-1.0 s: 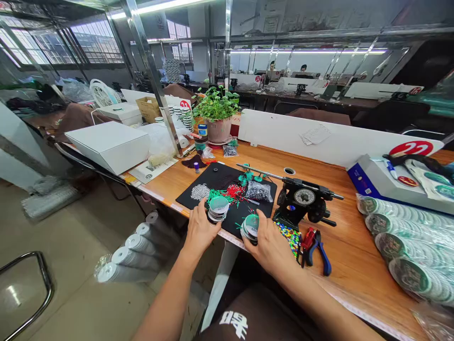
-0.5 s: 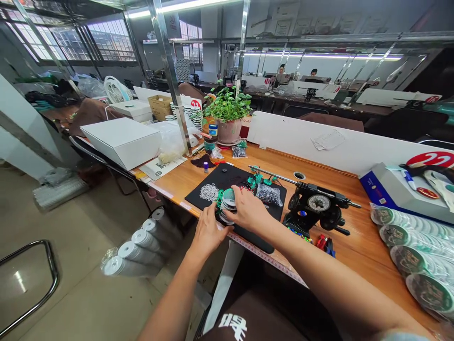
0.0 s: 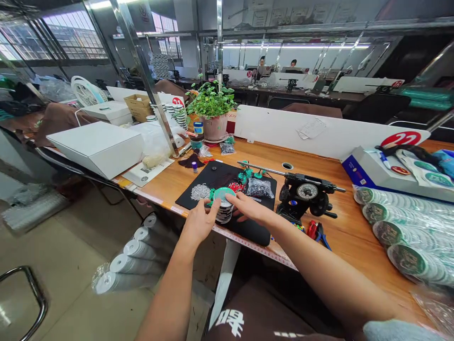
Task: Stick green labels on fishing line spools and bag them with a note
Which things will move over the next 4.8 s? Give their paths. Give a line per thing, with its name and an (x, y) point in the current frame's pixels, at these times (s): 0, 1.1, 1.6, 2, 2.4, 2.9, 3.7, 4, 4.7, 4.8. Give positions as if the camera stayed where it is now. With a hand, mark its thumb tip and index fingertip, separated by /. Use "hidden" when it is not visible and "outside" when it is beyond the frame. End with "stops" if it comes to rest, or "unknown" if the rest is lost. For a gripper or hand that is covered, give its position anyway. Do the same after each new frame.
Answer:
stack of green-labeled spools: (223, 215) (388, 244) (395, 240) outside outside outside outside outside hidden hidden
stack of green-labeled spools: (224, 200) (385, 265) (389, 257) outside outside outside outside outside hidden hidden
clear plastic bag of spools: (411, 242) (411, 242) (411, 242) (411, 242) outside outside outside outside outside outside
left hand: (218, 199)/(214, 205) (367, 269)/(381, 233) (373, 259)/(397, 231) outside outside outside outside outside outside outside
right hand: (224, 194)/(227, 202) (384, 283)/(396, 237) (378, 274)/(405, 232) unknown

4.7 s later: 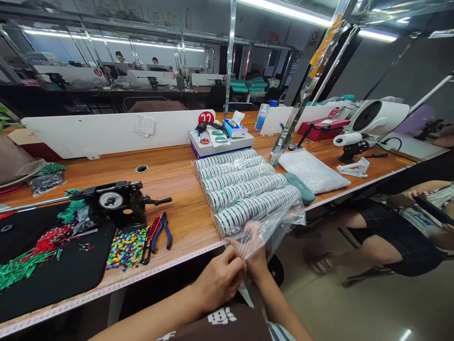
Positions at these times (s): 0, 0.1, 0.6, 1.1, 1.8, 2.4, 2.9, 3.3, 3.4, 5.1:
clear plastic bag of spools: (245, 192) (245, 192) (247, 193) (249, 194) (245, 197) (244, 193) (243, 187) (251, 189) (252, 191) (234, 193)
left hand: (231, 272)/(242, 275) (233, 272)/(244, 276) (245, 221)/(244, 205) (231, 212)/(223, 211) (229, 270)/(221, 282) (248, 219)/(249, 197) (254, 222)/(259, 200) (268, 240)/(278, 223) (284, 282)/(295, 279) unknown
right hand: (229, 230)/(243, 231) (228, 227)/(240, 235) (244, 228)/(244, 227) (238, 229)/(240, 231) (217, 230)/(218, 235) (250, 219)/(246, 225) (257, 210)/(256, 215) (275, 249)/(281, 249) (286, 235)/(305, 230) (301, 214)/(301, 228)

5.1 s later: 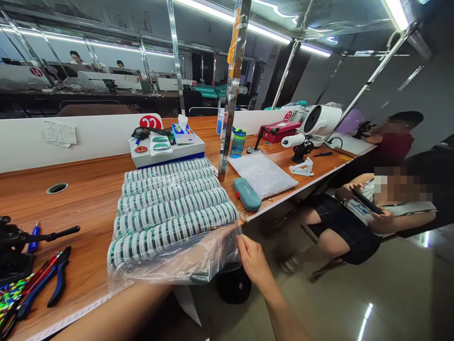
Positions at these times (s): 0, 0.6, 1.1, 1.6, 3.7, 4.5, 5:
clear plastic bag of spools: (174, 216) (181, 219) (188, 218) (192, 217) stops
right hand: (239, 236)/(243, 252) (246, 243)/(250, 254) (247, 249)/(249, 263) (224, 312)/(211, 317) (136, 162)/(140, 166) (134, 147)/(138, 148) (161, 176)/(151, 149)

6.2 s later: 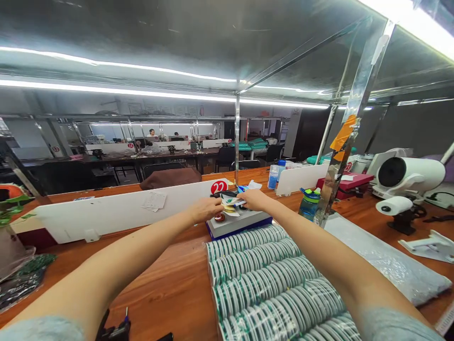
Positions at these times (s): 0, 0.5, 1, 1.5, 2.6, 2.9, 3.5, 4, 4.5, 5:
white paper slip: (227, 203) (206, 236) (195, 285) (208, 235) (251, 203) (246, 233) outside outside outside outside
blue and white pen: (242, 189) (242, 204) (235, 228) (246, 208) (280, 192) (286, 274) outside outside outside outside
left hand: (218, 211)/(219, 214) (198, 218)/(190, 220) (204, 293)/(212, 279) (219, 233)/(220, 239) (225, 203)/(215, 205) (226, 203)/(225, 219) outside outside outside outside
right hand: (244, 204)/(239, 202) (226, 214)/(228, 207) (210, 238)/(216, 238) (225, 212)/(226, 211) (263, 189)/(266, 196) (269, 255)/(255, 253) outside outside outside outside

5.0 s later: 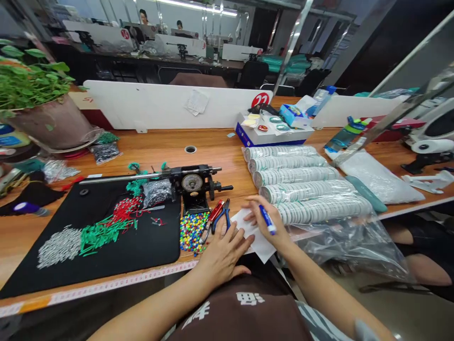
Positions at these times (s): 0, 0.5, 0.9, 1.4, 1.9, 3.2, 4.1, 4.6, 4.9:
blue and white pen: (266, 218) (244, 184) (242, 182) (240, 181) (255, 198) (249, 188) (265, 203) (266, 214) (264, 216)
left hand: (254, 274)/(254, 236) (247, 281)/(255, 241) (241, 262)/(254, 239) (239, 261)/(248, 233) (228, 242)/(247, 227) (238, 261)/(249, 235) stops
right hand: (249, 201)/(248, 202) (245, 180)/(242, 181) (243, 178)/(239, 177) (248, 176)/(244, 173) (260, 185)/(258, 186) (254, 183)/(249, 185) (258, 189)/(250, 205) (245, 207)/(254, 219) (243, 211)/(251, 221)

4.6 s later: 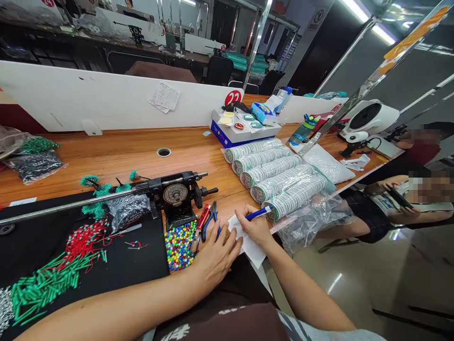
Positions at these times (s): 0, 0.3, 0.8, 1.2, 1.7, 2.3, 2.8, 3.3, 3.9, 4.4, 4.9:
right hand: (234, 211)/(244, 222) (232, 216)/(240, 223) (235, 213)/(243, 223) (236, 211)/(243, 221) (237, 211)/(245, 221) (237, 210)/(244, 221) (238, 205)/(247, 216) stops

